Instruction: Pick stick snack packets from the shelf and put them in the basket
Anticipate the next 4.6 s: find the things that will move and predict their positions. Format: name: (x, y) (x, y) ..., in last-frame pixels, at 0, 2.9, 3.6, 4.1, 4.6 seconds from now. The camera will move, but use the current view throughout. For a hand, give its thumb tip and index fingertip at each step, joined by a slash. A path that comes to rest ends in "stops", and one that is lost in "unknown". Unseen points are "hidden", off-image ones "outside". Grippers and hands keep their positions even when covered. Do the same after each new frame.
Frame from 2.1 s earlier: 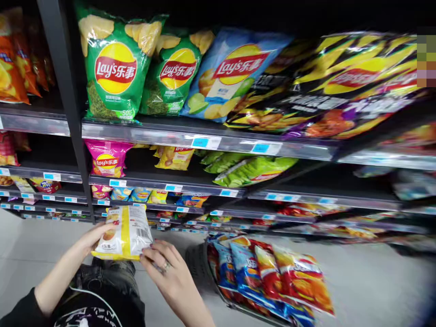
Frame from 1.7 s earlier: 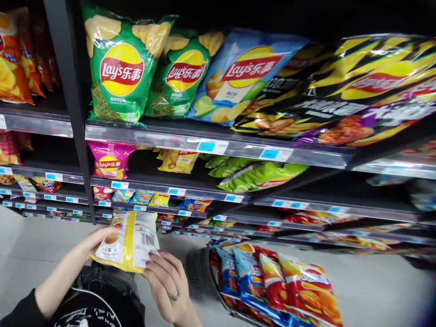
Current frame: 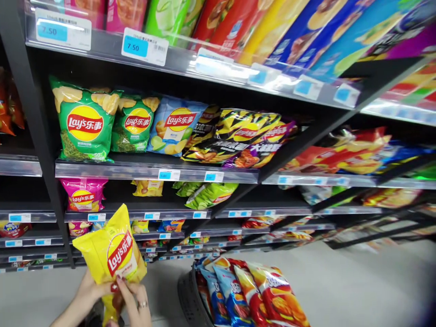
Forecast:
yellow Lay's chip bag: (114, 256) (158, 199) (157, 193) stops
yellow Lay's chip bag: hidden (132, 203) (130, 248) (122, 251) (113, 259)
left hand: (119, 287)/(121, 265) (129, 190)/(121, 189) (117, 233)/(113, 230) (107, 233)/(112, 233) (102, 255)/(100, 239)
right hand: (113, 310)/(122, 276) (160, 201)/(167, 191) (146, 225)/(144, 215) (135, 239)/(135, 234) (136, 260)/(134, 240)

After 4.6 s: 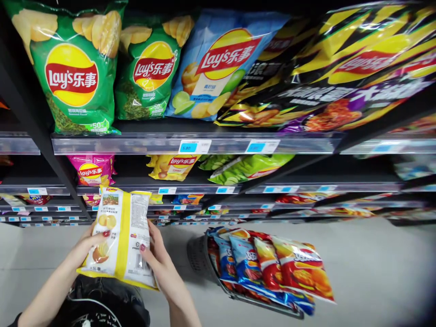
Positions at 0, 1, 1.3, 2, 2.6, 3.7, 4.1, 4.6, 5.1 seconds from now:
yellow Lay's chip bag: (121, 236) (117, 250) (116, 252) (112, 250) (116, 243) (120, 247) (119, 247) (118, 245) (117, 251)
left hand: (109, 233)/(110, 215) (103, 237)/(114, 235) (100, 245)/(112, 240) (91, 264)/(101, 241) (99, 248)/(103, 224) (98, 269)/(107, 229) (98, 267)/(105, 227) (98, 264)/(105, 226) (102, 241)/(109, 232)
right hand: (144, 242)/(144, 219) (138, 251)/(138, 231) (137, 252)/(139, 232) (133, 250)/(136, 229) (131, 271)/(140, 226) (130, 284)/(131, 237) (127, 281)/(130, 236) (126, 278)/(129, 235) (130, 252)/(130, 234)

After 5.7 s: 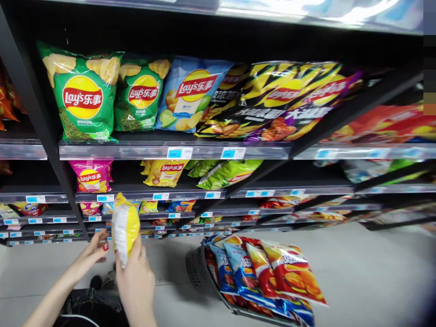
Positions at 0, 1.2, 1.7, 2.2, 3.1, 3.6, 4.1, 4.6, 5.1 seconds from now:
yellow Lay's chip bag: (125, 229) (205, 176) (191, 170) (193, 174) (194, 172) (151, 172) stops
pink Lay's chip bag: (92, 176) (92, 176) (92, 176) (92, 176) (92, 176) (92, 176) (94, 179) (102, 184) (87, 214)
left hand: (108, 245)/(109, 230) (163, 166)/(161, 166) unknown
right hand: (123, 255)/(136, 235) (190, 192)/(196, 182) (179, 181)/(182, 173) (181, 184)/(180, 179) (174, 187)/(197, 176) (128, 207)/(129, 192) (98, 191)/(105, 183) (107, 196)/(118, 192) (109, 214)/(115, 215)

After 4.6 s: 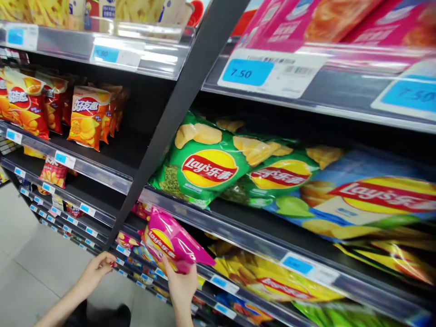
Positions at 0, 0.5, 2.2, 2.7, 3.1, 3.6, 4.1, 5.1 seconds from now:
pink Lay's chip bag: (170, 243) (158, 289) (146, 289) (143, 296) (132, 287) (129, 289) (121, 292) (127, 306)
left hand: (115, 265)/(116, 263) (128, 287)/(131, 271) (115, 321)/(122, 271) (120, 295)/(126, 263) (115, 283)/(115, 259) (117, 276)/(115, 249) (113, 275)/(111, 255) (116, 288)/(121, 265)
right hand: (164, 253)/(176, 252) (171, 290)/(170, 287) (166, 298)/(163, 283) unknown

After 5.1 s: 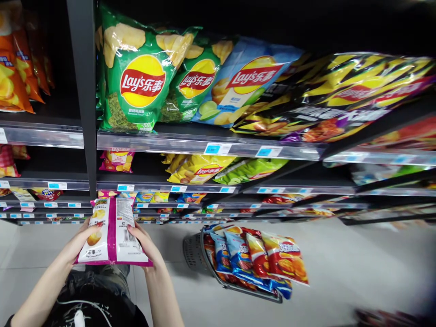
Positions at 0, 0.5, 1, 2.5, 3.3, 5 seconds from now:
left hand: (99, 226)/(101, 210) (100, 223)/(99, 209) (102, 226)/(98, 212) (102, 237)/(96, 209) (100, 226)/(94, 210) unknown
right hand: (127, 226)/(124, 215) (127, 228)/(125, 215) (128, 231)/(125, 219) (124, 236)/(128, 217) (119, 227)/(119, 218) unknown

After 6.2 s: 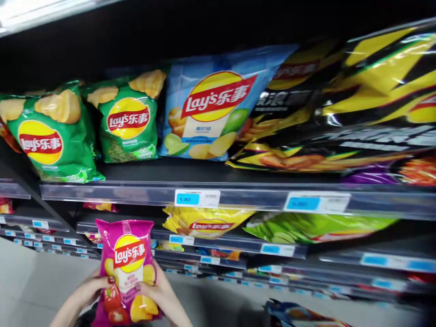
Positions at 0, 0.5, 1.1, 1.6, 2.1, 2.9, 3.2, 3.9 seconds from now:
pink Lay's chip bag: (127, 271) (138, 247) (141, 263) (124, 232) (99, 206) (88, 212) stops
pink Lay's chip bag: (101, 207) (103, 207) (99, 210) (53, 316) outside (67, 301) (98, 284) (87, 278)
left hand: (114, 281)/(120, 269) (91, 192)/(91, 191) (88, 197)/(91, 195) (42, 291)/(47, 290) (60, 300)/(62, 283) (84, 285)/(85, 267) (59, 282)/(87, 270) (63, 289)/(75, 283)
right hand: (139, 289)/(138, 256) (146, 254)/(153, 238) (150, 268)/(157, 254) (131, 234)/(138, 222) (103, 205)/(111, 196) unknown

